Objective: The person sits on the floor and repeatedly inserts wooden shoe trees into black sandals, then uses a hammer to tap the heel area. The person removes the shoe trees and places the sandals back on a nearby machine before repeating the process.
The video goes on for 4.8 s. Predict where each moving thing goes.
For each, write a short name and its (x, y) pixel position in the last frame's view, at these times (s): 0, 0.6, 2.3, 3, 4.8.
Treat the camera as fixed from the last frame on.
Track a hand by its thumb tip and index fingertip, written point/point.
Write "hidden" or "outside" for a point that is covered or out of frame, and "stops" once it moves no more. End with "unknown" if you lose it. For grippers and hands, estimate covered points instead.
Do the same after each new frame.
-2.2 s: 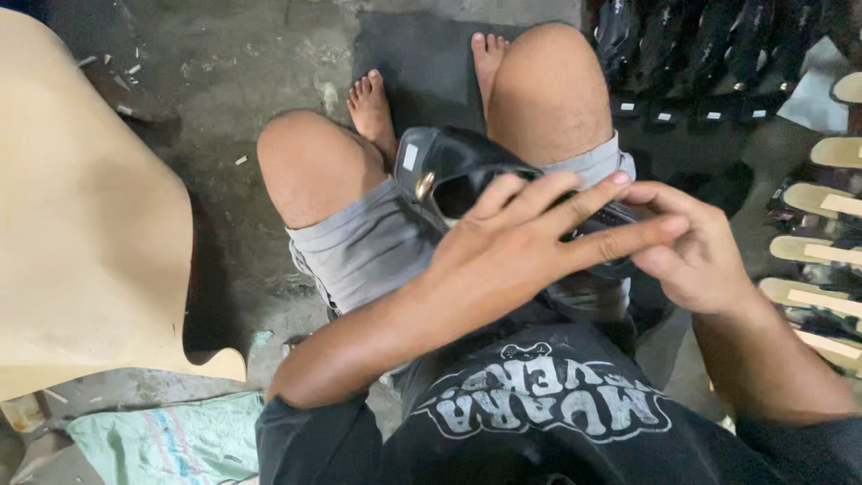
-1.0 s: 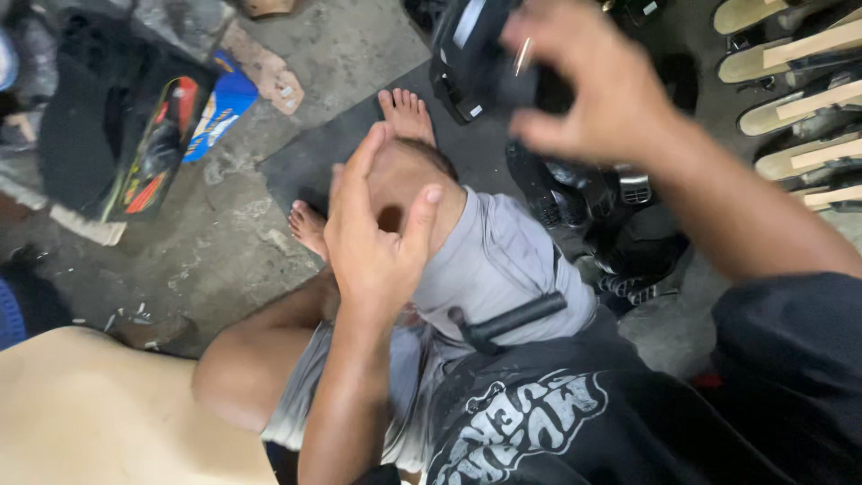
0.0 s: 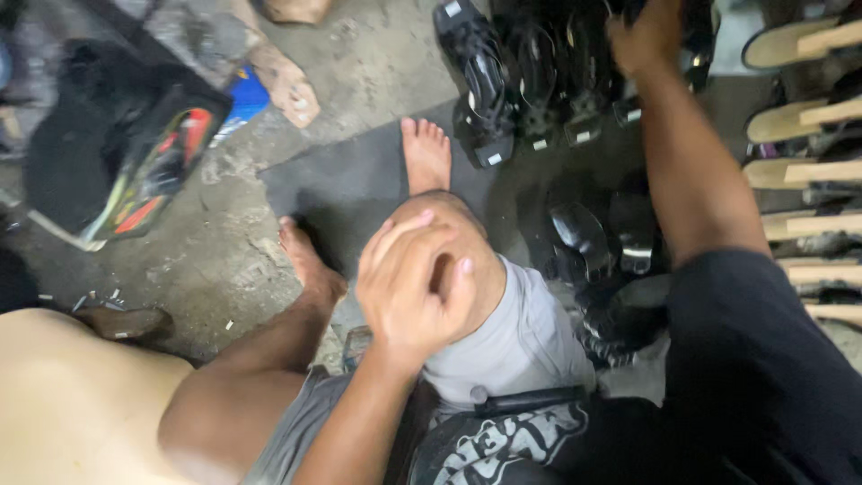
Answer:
black sandal with gold ornament: (680, 34) hidden hidden (598, 111) (598, 111)
black heeled outsole: hidden outside outside outside (62, 153)
left hand: (465, 258)/(451, 242) (486, 228)/(474, 187) (336, 348)/(288, 299) outside (96, 195)/outside
right hand: (611, 15)/outside (507, 323)/(485, 304) (471, 352)/(465, 334) (481, 378)/(473, 363) (85, 100)/(93, 65)

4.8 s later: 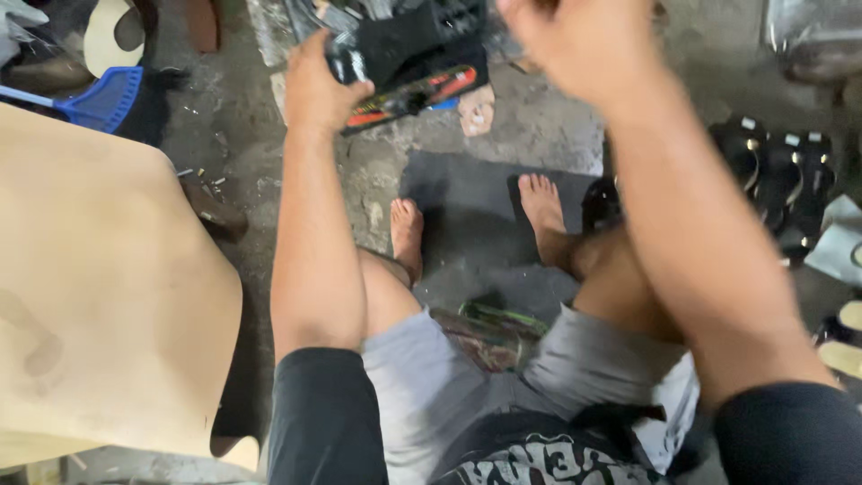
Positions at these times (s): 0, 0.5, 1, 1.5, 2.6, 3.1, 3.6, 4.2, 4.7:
black heeled outsole: (404, 40) (401, 48) (386, 40) outside outside (513, 49) (561, 254) (536, 252) (536, 252)
left hand: (368, 86)/(323, 29) (385, 107)/(344, 28) (368, 69)/(332, 43) (340, 36)/outside (315, 52)/(285, 27) (434, 108)/(427, 84) (502, 256)/(502, 245) (480, 231)/(476, 218) (605, 227)/(644, 235)
right hand: (489, 4)/outside (445, 66)/outside (434, 73)/(438, 32) outside (458, 21)/outside (712, 179)/(728, 163) (756, 348)/(752, 346) (687, 279)/(687, 275) (720, 229)/(725, 215)

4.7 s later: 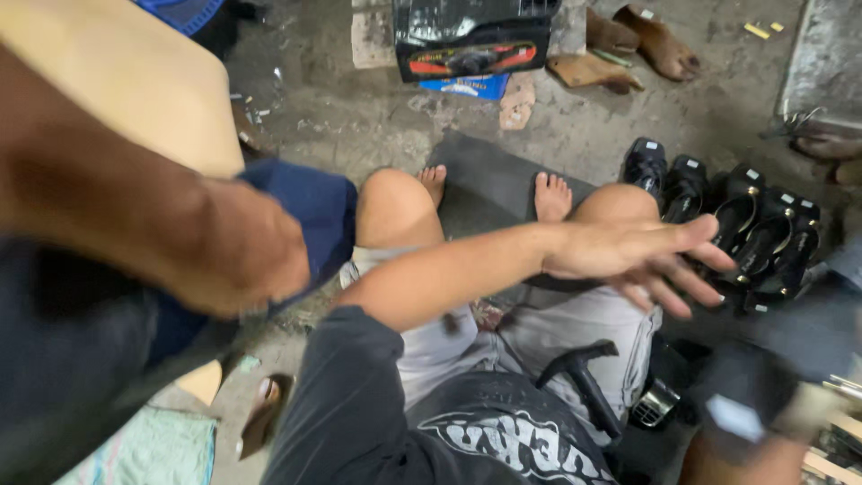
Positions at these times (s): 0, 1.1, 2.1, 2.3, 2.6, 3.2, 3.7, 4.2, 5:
black heeled outsole: (594, 236) (594, 236) (594, 236) (594, 236) (594, 236) (613, 242) (730, 321) (559, 301) (542, 290)
black sandal upper with tan underside: (788, 364) hidden outside (613, 71) (599, 130) (525, 294) (533, 280) (526, 257) (524, 285)
left hand: (687, 222)/(710, 254) (599, 167)/(565, 113) outside (562, 15)/outside (567, 77)/(570, 30) (532, 242)/(539, 203) (513, 223)/(531, 201) (471, 208)/(545, 207) (541, 257)/(550, 212)
right hand: (765, 292)/(775, 280) outside outside (653, 53)/(644, 66) (667, 241)/(666, 251) (679, 259)/(696, 236) (776, 306)/(788, 289) (580, 289)/(587, 256) (568, 286)/(576, 252)

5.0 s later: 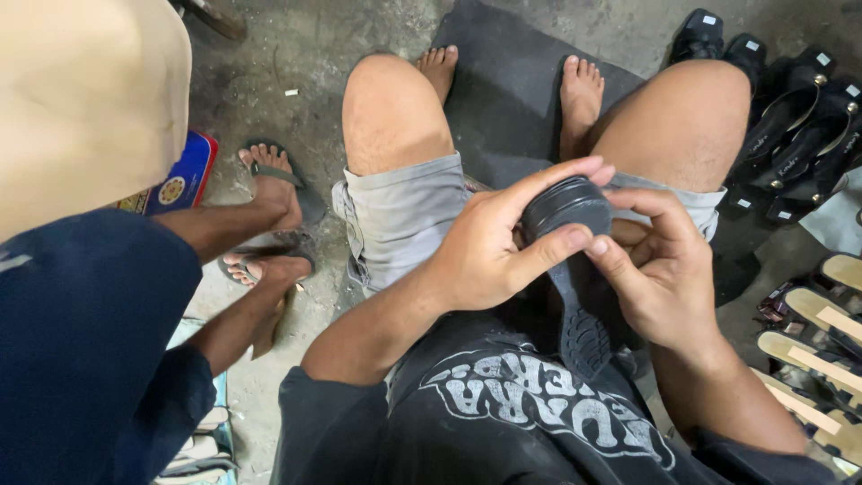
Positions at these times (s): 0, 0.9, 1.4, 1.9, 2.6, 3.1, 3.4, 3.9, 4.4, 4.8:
black heeled outsole: (576, 276) (544, 197) (624, 205) (638, 206) (604, 222) (612, 234) (623, 246) (633, 244) (638, 258) (620, 204)
black sandal upper with tan underside: (545, 249) (567, 149) (594, 169) (600, 171) (588, 172) (596, 192) (604, 203) (603, 204) (598, 215) (567, 231)
left hand: (577, 233)/(589, 164) (438, 177)/(433, 114) (552, 263)/(544, 241) (557, 257)/(542, 265) (570, 209)/(567, 182) (582, 223)/(593, 175) (595, 228)/(607, 193) (572, 220)/(587, 193) (591, 222)/(591, 205) (475, 149)/(477, 122)
right hand: (594, 242)/(608, 200) (622, 239)/(638, 221) (658, 190)/(671, 162) (650, 188)/(681, 160) (614, 195)/(630, 166) (612, 217)/(631, 192) (608, 228)/(630, 203) (644, 222)/(656, 214) (635, 232)/(634, 209) (660, 232)/(697, 189)

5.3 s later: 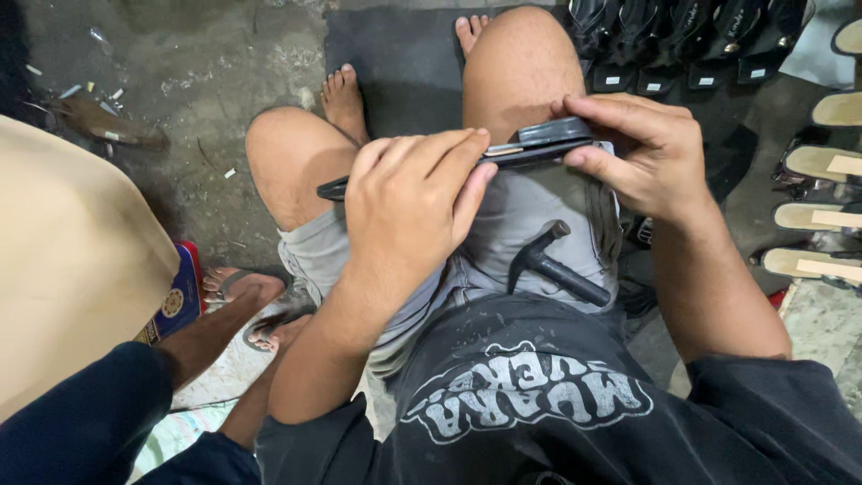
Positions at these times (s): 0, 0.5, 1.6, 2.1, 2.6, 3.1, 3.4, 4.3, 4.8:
black heeled outsole: (492, 156) (476, 170) (493, 179) (511, 171) (605, 170) (489, 229) (479, 178) (487, 161) (487, 153)
black sandal upper with tan underside: (496, 162) (482, 175) (500, 182) (519, 171) (612, 173) (497, 267) (482, 233) (471, 187) (479, 189)
left hand: (488, 171)/(480, 138) (520, 182)/(513, 159) (527, 190)/(504, 179) (515, 201)/(503, 181) (559, 307)/(546, 246) (489, 308)/(462, 271) (452, 273)/(409, 251) (470, 201)/(415, 185) (471, 227)/(440, 214)
right hand: (568, 158)/(574, 103) (561, 167)/(564, 133) (569, 180)/(566, 150) (607, 155)/(602, 125) (743, 140)/(746, 88) (512, 293)/(500, 251) (488, 268)/(448, 231) (483, 191)/(484, 176) (493, 219)/(500, 204)

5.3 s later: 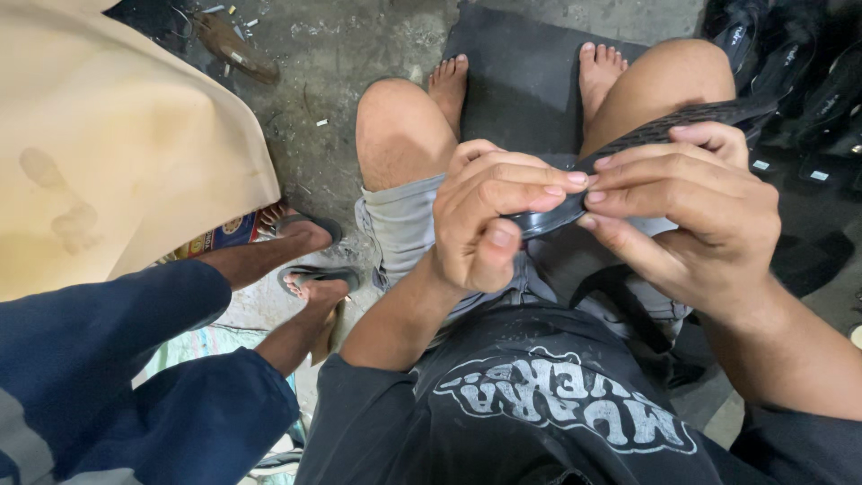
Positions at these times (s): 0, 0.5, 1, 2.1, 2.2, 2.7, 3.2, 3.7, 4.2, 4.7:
black heeled outsole: (609, 156) (613, 159) (612, 158) (605, 166) (604, 164) (611, 156) hidden hidden hidden (530, 238)
black sandal upper with tan underside: (587, 189) (588, 193) (594, 200) (585, 184) (584, 185) (588, 180) (675, 78) (544, 162) (528, 219) (517, 232)
left hand: (528, 224)/(551, 197) (547, 235)/(545, 208) (533, 264)/(553, 214) (562, 221)/(525, 196) (552, 222)/(527, 196) (532, 222)/(530, 192) (546, 197)/(527, 152) (539, 169)/(528, 143) (510, 163)/(518, 129) (541, 245)/(491, 113)
right hand: (587, 219)/(603, 207) (581, 228)/(599, 211) (586, 235)/(614, 215) (582, 213)/(583, 200) (578, 212)/(580, 201) (602, 215)/(599, 202) (632, 174)/(607, 128) (570, 182)/(555, 171) (551, 224)/(527, 228) (567, 295)/(559, 239)

